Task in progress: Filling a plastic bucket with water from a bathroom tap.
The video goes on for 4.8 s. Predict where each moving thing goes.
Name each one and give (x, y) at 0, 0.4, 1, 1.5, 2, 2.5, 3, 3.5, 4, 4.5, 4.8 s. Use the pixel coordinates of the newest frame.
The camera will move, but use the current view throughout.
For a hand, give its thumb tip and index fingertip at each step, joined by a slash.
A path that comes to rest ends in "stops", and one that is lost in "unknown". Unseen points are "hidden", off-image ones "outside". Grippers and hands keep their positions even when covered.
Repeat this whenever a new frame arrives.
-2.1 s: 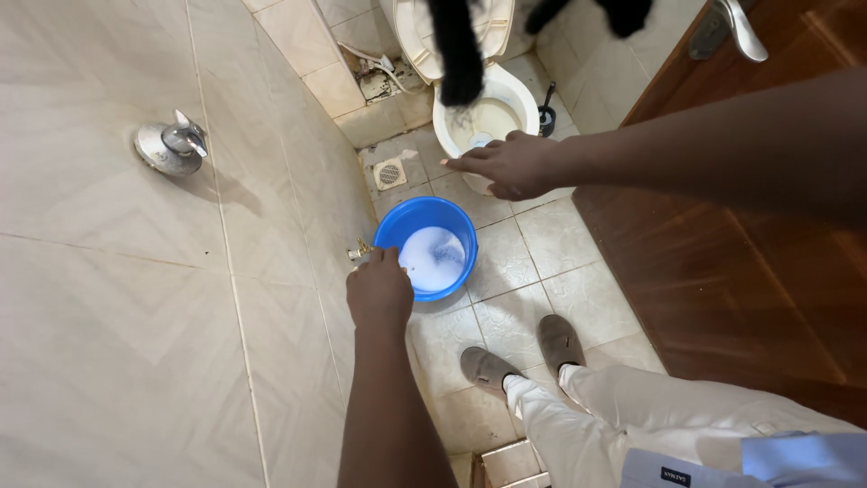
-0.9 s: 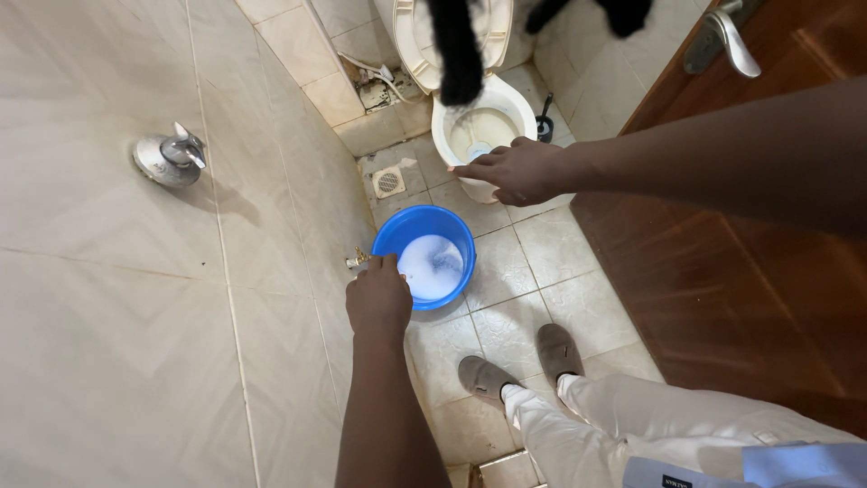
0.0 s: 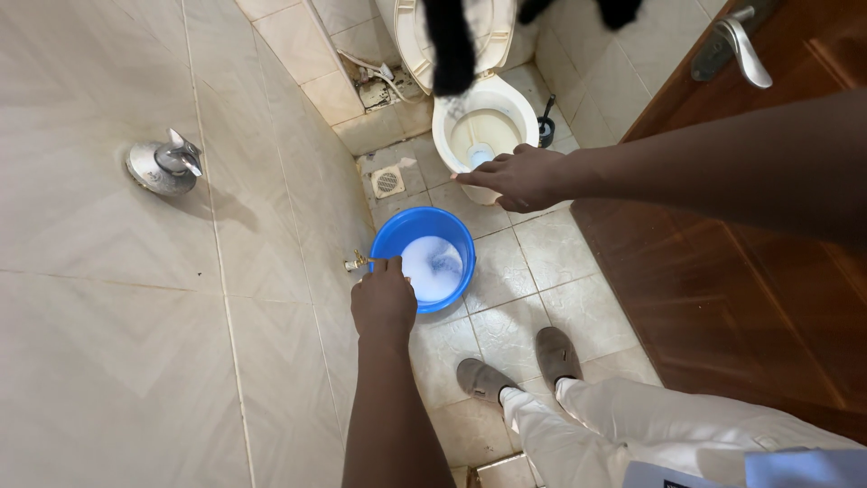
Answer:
left hand: (406, 281)/(396, 268) (407, 285)/(398, 272) (405, 284)/(395, 270) (405, 282)/(397, 272) (408, 287)/(399, 275) (410, 290)/(400, 278) (408, 291)/(399, 281) (408, 293)/(400, 282) (409, 300)/(399, 289) stops
right hand: (499, 207)/(456, 176) (503, 212)/(455, 180) (502, 212)/(456, 183) (501, 214)/(459, 185) (503, 220)/(458, 193) (508, 224)/(463, 203) (508, 226)/(463, 205) (509, 228)/(467, 207) (508, 234)/(467, 212) (505, 238)/(467, 217) (509, 241)/(470, 220)

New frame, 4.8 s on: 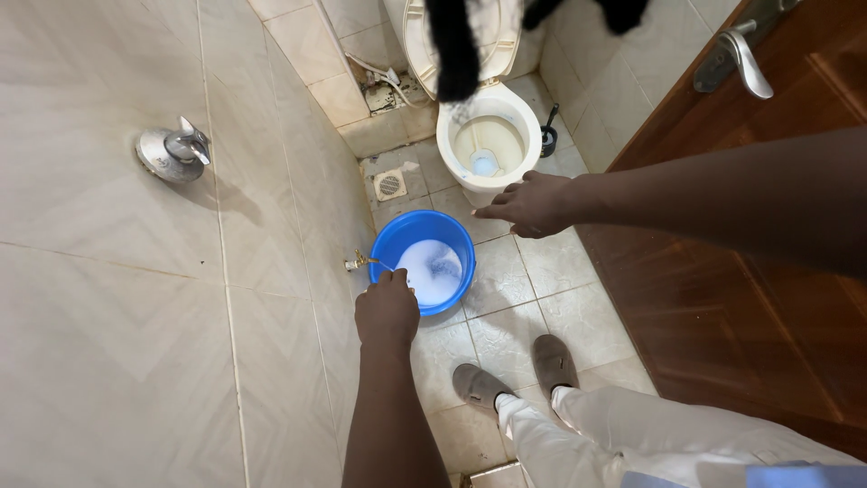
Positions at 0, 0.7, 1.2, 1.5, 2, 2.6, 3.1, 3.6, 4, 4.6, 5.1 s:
left hand: (411, 292)/(401, 279) (411, 296)/(400, 283) (408, 308)/(402, 293) (407, 311)/(399, 298) (413, 301)/(404, 285) (414, 292)/(405, 279) (409, 292)/(400, 276) (415, 288)/(406, 280) (413, 297)/(406, 285) (415, 299)/(407, 288) (416, 299)/(409, 291)
right hand: (512, 234)/(475, 212) (514, 237)/(478, 217) (518, 239)/(482, 220) (517, 242)/(482, 224) (516, 243)/(482, 225) (517, 230)/(484, 208) (518, 225)/(483, 203) (520, 225)/(487, 204) (519, 232)/(485, 212) (522, 239)/(490, 219) (527, 238)/(494, 218)

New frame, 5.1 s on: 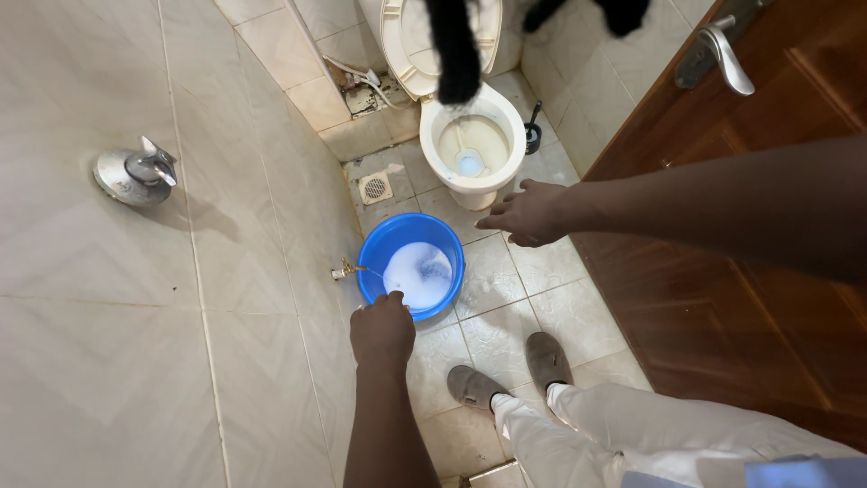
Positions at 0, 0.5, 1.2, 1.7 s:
right hand: (514, 242)/(480, 223) (516, 244)/(483, 224) (524, 241)/(491, 222) (528, 245)/(500, 232)

